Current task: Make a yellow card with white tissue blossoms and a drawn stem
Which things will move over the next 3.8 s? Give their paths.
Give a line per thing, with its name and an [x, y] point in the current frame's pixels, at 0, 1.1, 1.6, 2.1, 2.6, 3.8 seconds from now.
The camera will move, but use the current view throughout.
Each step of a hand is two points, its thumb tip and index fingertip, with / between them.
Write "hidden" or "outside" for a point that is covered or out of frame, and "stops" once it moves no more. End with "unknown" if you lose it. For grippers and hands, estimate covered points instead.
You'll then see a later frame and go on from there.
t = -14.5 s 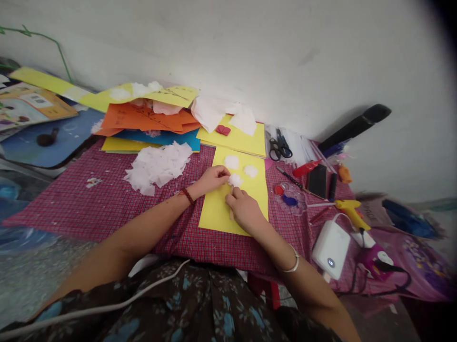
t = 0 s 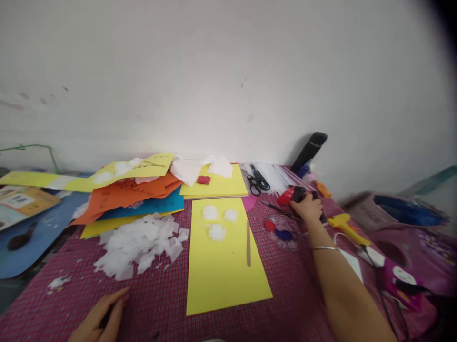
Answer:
right hand: [290, 201]/[307, 196] [244, 225]/[238, 223] [240, 232]/[235, 231] [243, 228]/[237, 228] stops

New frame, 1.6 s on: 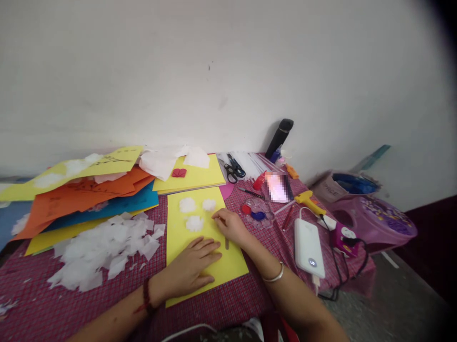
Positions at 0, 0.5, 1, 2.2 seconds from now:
left hand: [212, 281]/[222, 258] [209, 266]/[219, 258] stops
right hand: [218, 219]/[212, 219] [220, 216]/[215, 216] [225, 214]/[220, 214] [223, 216]/[219, 216]

